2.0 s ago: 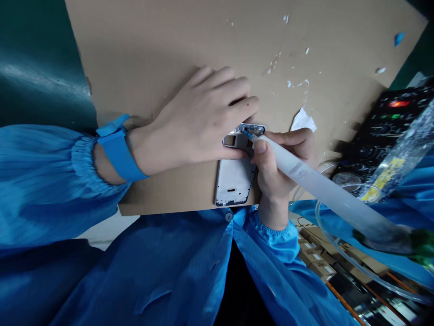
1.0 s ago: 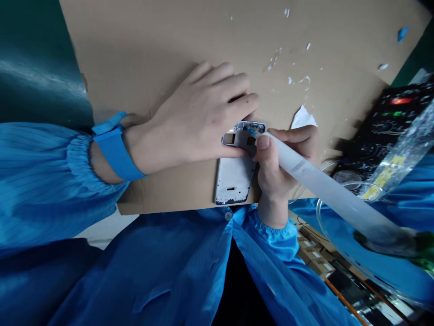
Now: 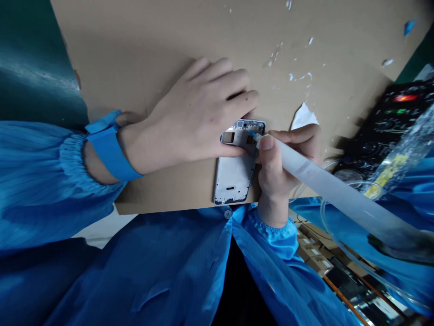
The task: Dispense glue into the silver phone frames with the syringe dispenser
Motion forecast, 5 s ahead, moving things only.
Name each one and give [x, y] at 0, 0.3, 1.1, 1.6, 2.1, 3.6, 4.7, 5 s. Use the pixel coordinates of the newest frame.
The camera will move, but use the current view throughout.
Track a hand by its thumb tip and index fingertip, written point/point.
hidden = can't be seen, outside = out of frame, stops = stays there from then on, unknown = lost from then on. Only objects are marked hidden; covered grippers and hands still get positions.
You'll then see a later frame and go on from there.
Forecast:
white glue syringe dispenser: [338, 194] [336, 193] [337, 193] [358, 211] [378, 227] [316, 221] [336, 218] [338, 223]
silver phone frame: [237, 163] [237, 163] [238, 163] [249, 31] hidden hidden hidden hidden
left hand: [248, 146]/[233, 119] [249, 147]/[234, 116] [247, 147]/[237, 117] outside outside [285, 157]/[280, 155] unknown
right hand: [264, 137]/[273, 144] [262, 139]/[272, 145] [258, 139]/[270, 142] [317, 147]/[303, 151] [359, 160]/[338, 158] [285, 176]/[291, 177] [309, 176]/[306, 174] [306, 177]/[305, 172]

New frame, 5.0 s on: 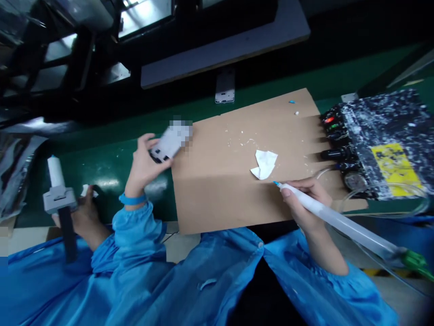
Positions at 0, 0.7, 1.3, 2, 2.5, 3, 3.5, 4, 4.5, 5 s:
white glue syringe dispenser: [339, 222] [283, 202] [281, 200] [282, 201] [284, 202] [284, 202] [284, 201] [285, 201] [287, 200] [289, 200]
silver phone frame: [170, 143] [235, 200] stops
left hand: [170, 160]/[157, 137] [242, 192]/[240, 163] [241, 188]/[239, 167] stops
right hand: [279, 188]/[286, 187] [239, 183]/[247, 182] [239, 182]/[249, 184] stops

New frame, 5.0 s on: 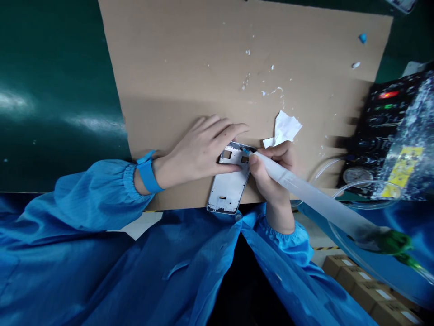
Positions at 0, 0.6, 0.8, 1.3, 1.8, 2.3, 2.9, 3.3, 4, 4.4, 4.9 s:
silver phone frame: [231, 179] [230, 179] [230, 178] [230, 178] [229, 177] [234, 177] [240, 177] [244, 177] [244, 177] [245, 178] [249, 180]

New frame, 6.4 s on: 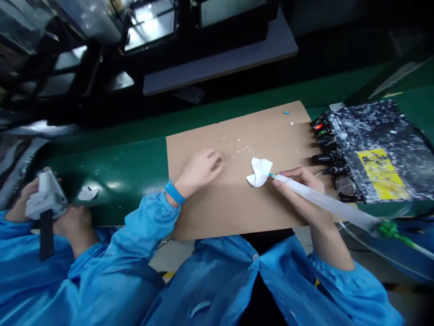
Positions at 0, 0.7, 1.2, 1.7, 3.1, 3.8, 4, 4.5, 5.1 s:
white glue syringe dispenser: [325, 202] [324, 207] [303, 198] hidden [325, 197] [328, 197] [328, 197] [333, 199] [333, 200]
left hand: [222, 164]/[219, 161] [256, 193]/[254, 192] [259, 186]/[257, 189] [250, 172]/[242, 175] [164, 134]/[169, 137] [167, 134]/[171, 136] stops
right hand: [273, 180]/[280, 177] [267, 189]/[275, 191] [270, 192]/[276, 191] unknown

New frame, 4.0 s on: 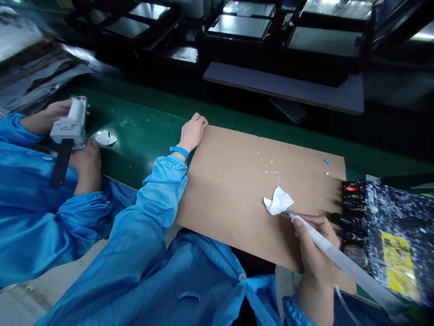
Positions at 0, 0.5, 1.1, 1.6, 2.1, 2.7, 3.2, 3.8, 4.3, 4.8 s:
white glue syringe dispenser: [340, 259] [346, 264] [346, 264] [324, 244] [320, 240] [323, 242] [330, 253] [345, 266] [303, 246] [291, 243]
silver phone frame: [79, 110] [79, 110] [79, 110] [79, 110] [79, 110] [79, 110] [169, 120] [239, 190] [250, 216] [245, 215]
left hand: [205, 122]/[207, 126] [205, 123]/[205, 125] [205, 123]/[206, 126] [206, 121]/[206, 125] [205, 121]/[207, 125] [203, 123]/[207, 124] [181, 126]/[161, 111] [218, 186]/[236, 168] [247, 211]/[246, 194] [246, 212]/[243, 196]
right hand: [293, 217]/[298, 219] [293, 217]/[298, 220] [293, 216]/[298, 220] [289, 215]/[300, 217] [289, 218]/[300, 217] [289, 217]/[299, 217] [290, 217]/[296, 217] [294, 217]/[297, 219] [262, 209]/[267, 209] [252, 209]/[260, 210]

